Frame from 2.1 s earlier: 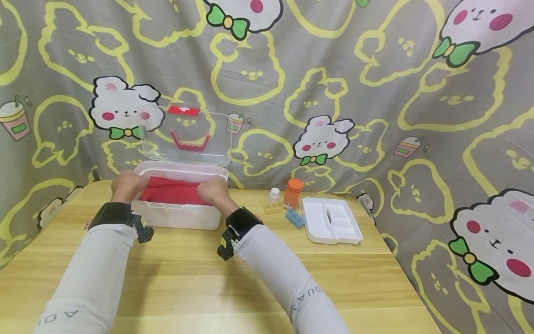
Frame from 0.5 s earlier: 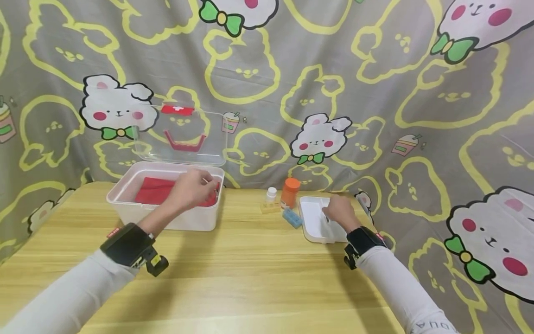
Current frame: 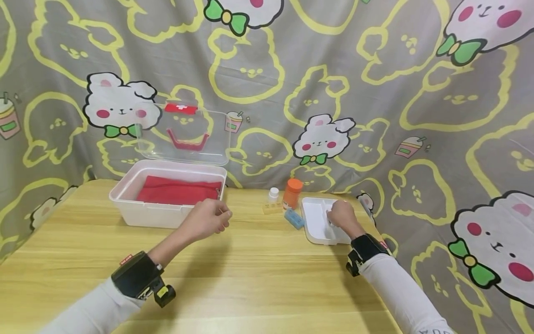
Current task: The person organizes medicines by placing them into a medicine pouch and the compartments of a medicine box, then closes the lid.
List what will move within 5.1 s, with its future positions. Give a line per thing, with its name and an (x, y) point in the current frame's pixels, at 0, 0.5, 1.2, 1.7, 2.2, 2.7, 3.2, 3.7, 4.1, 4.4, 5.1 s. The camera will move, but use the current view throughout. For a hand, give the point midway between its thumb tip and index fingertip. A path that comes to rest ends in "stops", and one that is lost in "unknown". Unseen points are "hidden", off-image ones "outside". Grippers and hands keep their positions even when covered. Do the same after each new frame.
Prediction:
white compartment tray: (330, 221) (334, 215) (290, 233) (260, 242) (254, 246) stops
orange medicine bottle: (292, 193) (292, 193) (292, 193) (292, 193) (292, 193) (292, 193) (292, 193) (292, 194) (293, 194) (298, 187) (259, 200)
left hand: (229, 218) (226, 228) (225, 227) (224, 226) (222, 233) stops
right hand: (333, 217) (339, 212) (292, 226) (262, 236) (253, 240) (277, 202) (297, 183) (296, 187) (297, 187) (300, 179) (262, 188)

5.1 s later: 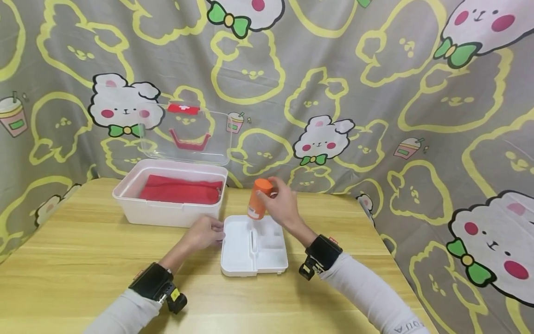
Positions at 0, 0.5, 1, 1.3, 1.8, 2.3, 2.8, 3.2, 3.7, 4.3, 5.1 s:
orange medicine bottle: (259, 199) (238, 233) (238, 238) (237, 239) stops
blue pill case: (294, 218) (294, 218) (294, 218) (294, 218) (294, 218) (294, 218) (294, 218) (293, 217) (293, 217) (283, 215) (270, 257)
right hand: (262, 187) (239, 216) (237, 224) (236, 227) (238, 226) (252, 212) (288, 205) (296, 216) (296, 223) (285, 218) (271, 257)

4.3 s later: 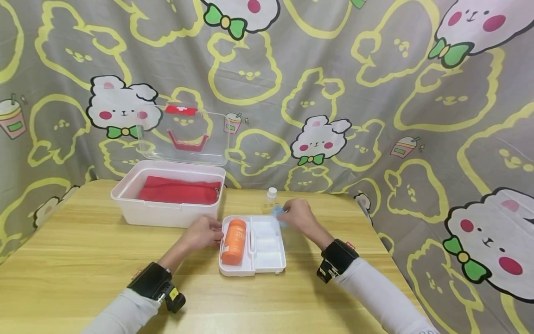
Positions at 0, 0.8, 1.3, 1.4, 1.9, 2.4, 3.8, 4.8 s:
blue pill case: (280, 214) (268, 256) stops
small white medicine bottle: (272, 195) (272, 195) (272, 195) (272, 195) (272, 195) (272, 195) (272, 190) (266, 233)
right hand: (282, 218) (269, 256) (267, 260) (268, 257) (276, 217) (277, 190) (277, 185) (270, 230)

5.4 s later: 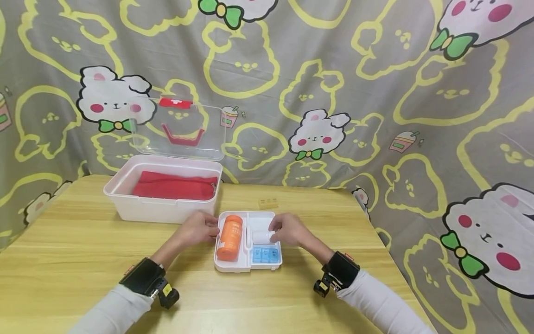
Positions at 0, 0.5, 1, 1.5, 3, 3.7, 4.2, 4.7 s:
yellow pill case: (268, 203) (268, 203) (268, 203) (268, 203) (272, 205) (262, 220) stops
right hand: (271, 239) (270, 238) (275, 211) (277, 196) (279, 205) (269, 219) stops

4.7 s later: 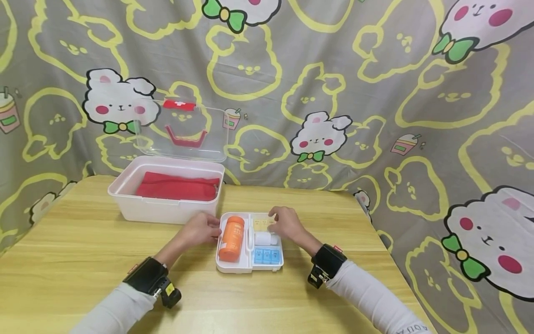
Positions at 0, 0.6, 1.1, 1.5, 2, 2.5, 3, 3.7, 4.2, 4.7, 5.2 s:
white compartment tray: (249, 242) (249, 242) (249, 242) (249, 242) (249, 242) (250, 241) (249, 241) (249, 241) (254, 236) (258, 206) (236, 179)
orange medicine bottle: (232, 238) (232, 238) (232, 238) (232, 238) (232, 238) (232, 238) (232, 238) (232, 238) (244, 244) (253, 212) (223, 181)
blue pill case: (267, 256) (267, 256) (267, 256) (267, 256) (267, 256) (267, 256) (267, 256) (267, 256) (271, 249) (274, 221) (250, 193)
small white medicine bottle: (266, 239) (266, 239) (266, 239) (266, 239) (266, 239) (266, 239) (266, 239) (266, 239) (271, 233) (275, 205) (254, 179)
yellow pill case: (264, 225) (264, 225) (264, 225) (264, 225) (264, 225) (264, 225) (264, 225) (264, 225) (270, 220) (277, 191) (260, 166)
right hand: (269, 223) (278, 224) (277, 230) (277, 231) (277, 230) (277, 230) (277, 230) (278, 230) (285, 225) (292, 196) (273, 173)

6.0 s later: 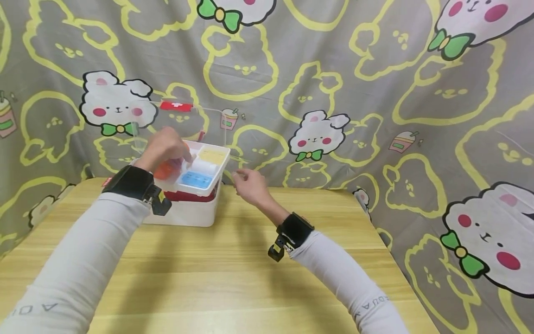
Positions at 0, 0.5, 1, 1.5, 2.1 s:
white compartment tray: (187, 169) (163, 164) (161, 172) (158, 175) (154, 178)
orange medicine bottle: (165, 171) (146, 173) (143, 180) (141, 183) (140, 184)
blue pill case: (196, 180) (172, 177) (170, 184) (168, 188) (161, 190)
small white medicine bottle: (204, 168) (178, 164) (175, 171) (173, 175) (168, 178)
yellow pill case: (212, 157) (185, 152) (181, 160) (178, 164) (175, 168)
left hand: (185, 157) (155, 155) (153, 163) (150, 166) (146, 171)
right hand: (234, 172) (216, 189) stops

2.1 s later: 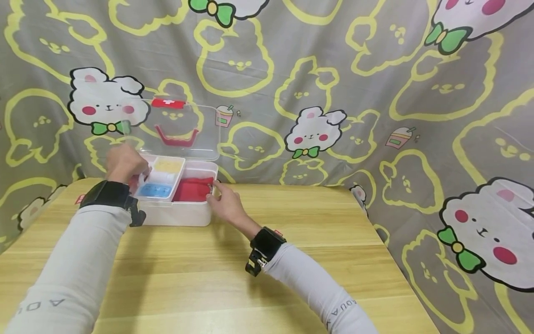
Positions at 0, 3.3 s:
white compartment tray: (148, 178) (159, 182)
blue pill case: (155, 190) (169, 194)
small white medicine bottle: (162, 177) (174, 182)
yellow pill case: (169, 167) (179, 171)
left hand: (138, 171) (111, 194)
right hand: (210, 187) (224, 190)

